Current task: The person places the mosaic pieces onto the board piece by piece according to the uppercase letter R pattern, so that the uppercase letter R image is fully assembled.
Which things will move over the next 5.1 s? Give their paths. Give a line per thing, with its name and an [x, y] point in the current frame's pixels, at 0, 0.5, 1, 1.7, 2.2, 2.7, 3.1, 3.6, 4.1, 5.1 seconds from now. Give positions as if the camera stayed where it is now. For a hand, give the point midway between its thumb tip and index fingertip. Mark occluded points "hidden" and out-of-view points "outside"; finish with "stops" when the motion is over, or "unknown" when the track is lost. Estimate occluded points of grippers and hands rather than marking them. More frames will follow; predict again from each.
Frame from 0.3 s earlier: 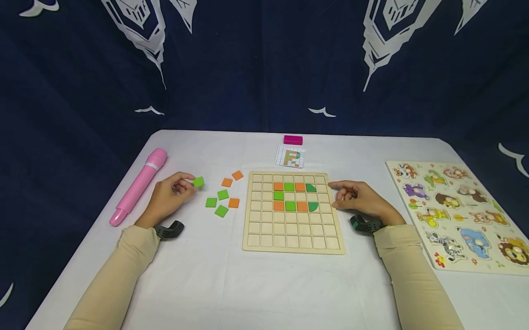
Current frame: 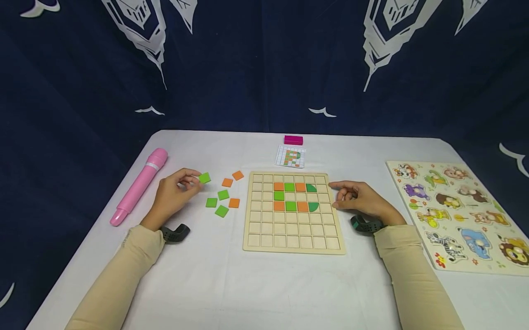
green square tile: [204, 178] [223, 178] [253, 178] [290, 181] [309, 184] [317, 183] [314, 191] [312, 196] stops
left hand: [206, 181] [226, 182] [256, 181] [291, 182] [312, 185] [319, 184] [318, 192] [314, 196] [314, 194] [317, 191]

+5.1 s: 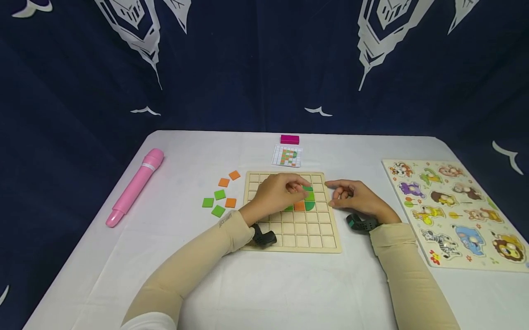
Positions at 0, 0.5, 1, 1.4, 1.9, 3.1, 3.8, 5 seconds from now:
green square tile: [207, 203] [207, 203] [207, 203] [207, 203] [207, 203] [220, 191] [255, 207] [277, 214]
left hand: [313, 190] [266, 185] [228, 182] [218, 187] [209, 204] [223, 193] [259, 209] [279, 216]

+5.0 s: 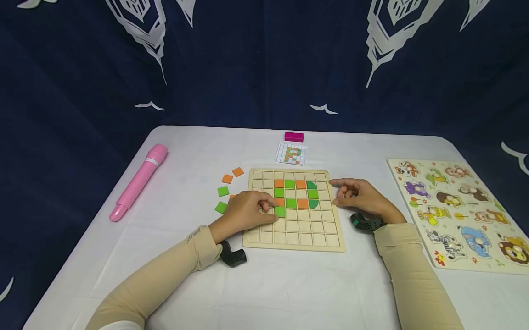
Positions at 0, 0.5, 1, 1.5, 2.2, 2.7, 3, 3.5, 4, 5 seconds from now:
orange square tile: [227, 179] [227, 179] [227, 179] [227, 179] [227, 179] [227, 179] [227, 176] [237, 180] [254, 192] [289, 214]
left hand: [283, 214] [282, 213] [264, 196] [235, 170] [228, 176] [230, 179] [230, 177] [240, 182] [256, 194] [291, 216]

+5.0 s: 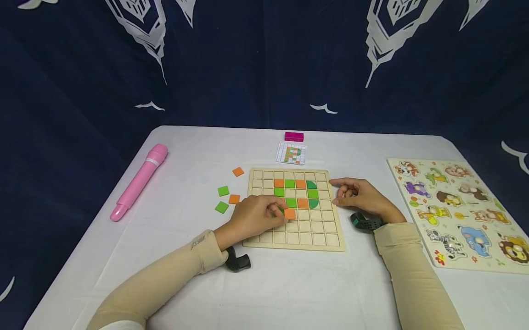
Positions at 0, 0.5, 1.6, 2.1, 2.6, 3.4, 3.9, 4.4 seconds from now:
orange square tile: [234, 199] [234, 199] [234, 199] [234, 199] [234, 199] [234, 199] [236, 198] [251, 204]
left hand: [291, 215] [294, 214] [287, 209] [249, 190] [236, 186] [237, 200] [239, 200] [253, 207]

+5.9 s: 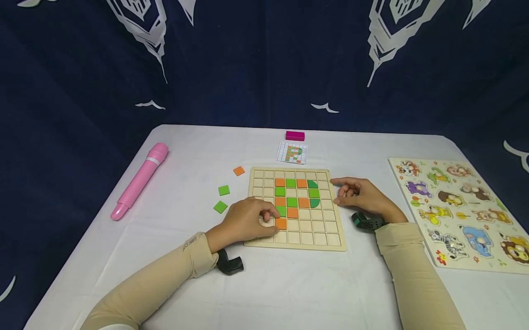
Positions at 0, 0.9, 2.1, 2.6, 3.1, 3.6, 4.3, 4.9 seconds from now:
green square tile: [221, 206] [221, 206] [221, 207] [226, 201] [251, 209] [274, 226] [281, 236] [281, 237]
left hand: [282, 225] [251, 204] [221, 205] [226, 202] [252, 211] [273, 228] [280, 239] [274, 222]

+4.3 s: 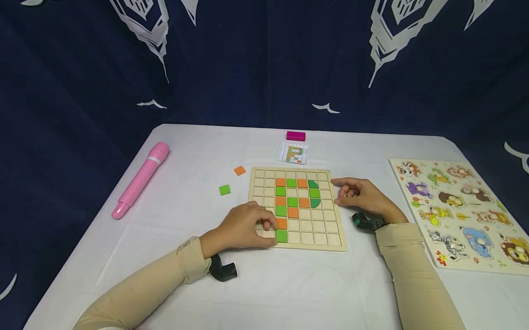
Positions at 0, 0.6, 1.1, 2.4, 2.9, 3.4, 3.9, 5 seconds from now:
orange square tile: [240, 171] [240, 171] hidden [240, 171] [256, 175] [278, 190] [303, 211] [322, 238]
left hand: [281, 238] [274, 222] [259, 177] [244, 171] [260, 177] [281, 193] [306, 213] [323, 238]

